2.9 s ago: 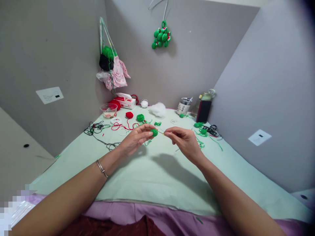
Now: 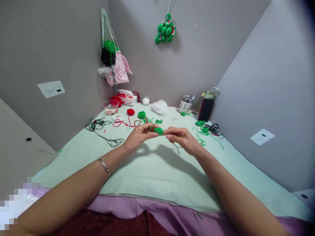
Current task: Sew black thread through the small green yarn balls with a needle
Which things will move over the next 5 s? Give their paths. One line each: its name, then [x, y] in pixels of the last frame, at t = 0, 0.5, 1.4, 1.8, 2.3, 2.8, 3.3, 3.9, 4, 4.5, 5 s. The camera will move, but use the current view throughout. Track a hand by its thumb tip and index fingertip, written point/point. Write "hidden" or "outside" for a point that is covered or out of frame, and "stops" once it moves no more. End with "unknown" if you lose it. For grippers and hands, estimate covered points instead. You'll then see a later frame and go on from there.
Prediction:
small green yarn ball: [159, 131] [161, 135] [162, 135] [162, 137] [160, 136] [158, 138] [163, 133] [162, 138] [163, 138] [162, 141] [162, 142]
needle with black thread: [164, 134] [166, 136] [166, 135] [167, 136] [164, 136] [164, 133] [165, 130] [164, 132] [164, 132] [192, 119] [207, 121]
left hand: [159, 134]/[160, 130] [163, 140]/[162, 135] [163, 139]/[163, 133] [164, 141]/[163, 135] [163, 139]/[161, 135] [161, 137]/[161, 142] [153, 124]/[148, 132] [162, 142]/[164, 135] [163, 143]/[164, 137] [164, 144]/[165, 140] [163, 145]/[164, 141]
right hand: [166, 137]/[163, 136] [165, 137]/[166, 137] [166, 138]/[164, 136] [167, 137]/[164, 134] [164, 135]/[159, 133] [161, 136]/[157, 132] [164, 131]/[163, 130] [164, 133]/[163, 135] [165, 131]/[165, 133] [192, 117]/[196, 118] [212, 119]/[214, 118]

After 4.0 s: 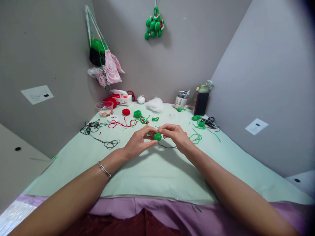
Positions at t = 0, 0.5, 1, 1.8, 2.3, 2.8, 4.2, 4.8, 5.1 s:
small green yarn ball: [157, 136] [157, 139] [157, 140] [153, 139] [143, 123] [148, 125] [150, 128] [150, 130] [152, 134]
needle with black thread: [158, 130] [186, 114] [201, 116] [212, 106] [254, 139] [156, 129] stops
left hand: [158, 141]/[159, 134] [159, 142]/[160, 138] [158, 143]/[159, 138] [153, 144]/[154, 137] [145, 128]/[145, 120] [150, 129]/[146, 123] [153, 130]/[148, 128] [154, 133]/[151, 129] [156, 138]/[155, 134]
right hand: [159, 129]/[160, 131] [186, 112]/[190, 113] [206, 112]/[208, 112] [210, 106]/[213, 105] [247, 146]/[230, 142] [155, 133]/[156, 137] [155, 134]/[154, 137] [156, 131]/[158, 131] [157, 134]/[157, 136]

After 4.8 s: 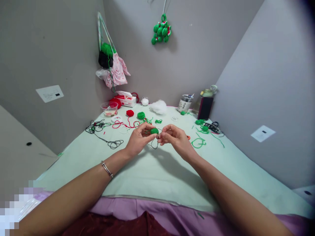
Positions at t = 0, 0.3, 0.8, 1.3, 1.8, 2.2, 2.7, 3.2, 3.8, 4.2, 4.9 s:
small green yarn ball: [155, 132] [156, 136] [156, 141] [158, 147] [155, 130] [154, 129] [156, 131] [156, 129] [156, 130] [157, 133] [155, 129]
needle with black thread: [159, 134] [160, 134] [179, 121] [206, 111] [175, 121] [162, 130] [162, 131] [161, 132] [162, 130] [161, 134] [162, 130]
left hand: [158, 136]/[155, 131] [159, 140]/[159, 136] [158, 146]/[159, 142] [158, 152]/[161, 148] [154, 131]/[155, 127] [154, 131]/[155, 126] [157, 134]/[155, 129] [155, 130]/[156, 125] [156, 133]/[155, 125] [159, 137]/[156, 131] [154, 129]/[154, 125]
right hand: [160, 133]/[162, 134] [161, 136]/[161, 138] [182, 118]/[185, 122] [204, 110]/[212, 115] [176, 123]/[175, 124] [165, 132]/[165, 135] [162, 133]/[163, 135] [163, 134]/[161, 135] [164, 134]/[163, 135] [162, 136]/[161, 137] [161, 136]/[160, 139]

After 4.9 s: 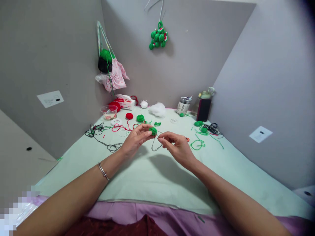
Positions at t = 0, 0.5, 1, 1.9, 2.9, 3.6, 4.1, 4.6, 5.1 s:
small green yarn ball: [153, 131] [153, 131] [153, 131] [153, 131] [154, 133] [156, 133] [153, 131] [155, 136] [158, 143]
needle with black thread: [160, 132] [160, 132] [159, 133] [159, 132] [159, 135] [157, 137] [156, 136] [158, 133] [172, 127]
left hand: [152, 132]/[152, 127] [152, 132]/[152, 128] [152, 132]/[151, 128] [153, 134]/[150, 129] [153, 134]/[151, 131] [155, 135]/[150, 132] [153, 134]/[149, 131] [156, 137]/[154, 134] [160, 144]/[159, 141]
right hand: [160, 139]/[158, 141] [160, 140]/[158, 143] [160, 140]/[158, 143] [159, 139]/[158, 142] [160, 138]/[156, 138] [157, 137]/[158, 145] [157, 139]/[156, 138] [160, 134]/[161, 136] [173, 125]/[174, 127]

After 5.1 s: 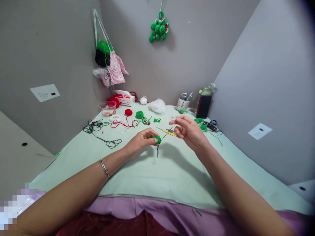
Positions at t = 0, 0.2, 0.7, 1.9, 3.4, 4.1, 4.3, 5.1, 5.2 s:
small green yarn ball: [157, 140] [157, 139] [156, 138] [153, 130] [154, 133] [155, 137] [155, 137] [154, 133] [154, 133]
needle with black thread: [173, 123] [175, 119] [206, 107] [160, 129] [159, 131] [181, 116] [212, 105] [161, 128] [161, 129]
left hand: [160, 140]/[159, 137] [159, 138]/[160, 137] [157, 137]/[159, 134] [155, 133]/[155, 127] [157, 136]/[157, 131] [158, 139]/[161, 136] [156, 139]/[160, 136] [155, 136]/[155, 130] [155, 137]/[155, 130]
right hand: [173, 121]/[174, 123] [179, 117]/[181, 122] [205, 106]/[208, 109] [163, 136]/[160, 138] [159, 136]/[159, 136] [185, 114]/[187, 120] [207, 105]/[209, 109] [165, 134]/[162, 138] [165, 134]/[162, 138]

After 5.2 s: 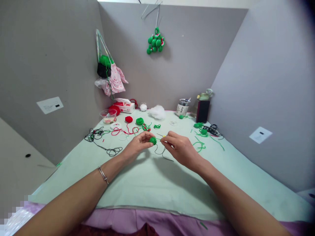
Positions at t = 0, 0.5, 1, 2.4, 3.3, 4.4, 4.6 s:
small green yarn ball: [153, 140] [154, 142] [153, 143] [156, 147] [153, 139] [156, 142] [157, 142]
needle with black thread: [160, 136] [160, 141] [159, 143] [158, 144] [157, 140] [159, 141] [160, 141]
left hand: [154, 144]/[155, 138] [156, 147]/[154, 139] [155, 148]/[154, 140] [159, 149]/[158, 146] [156, 143]/[153, 137] [146, 130]/[141, 136] [156, 146]/[153, 136]
right hand: [164, 141]/[162, 145] [161, 142]/[160, 145] [160, 144]/[158, 146] [160, 143]/[160, 147] [158, 141]/[157, 143] [157, 143]/[158, 145] [157, 139]/[161, 148]

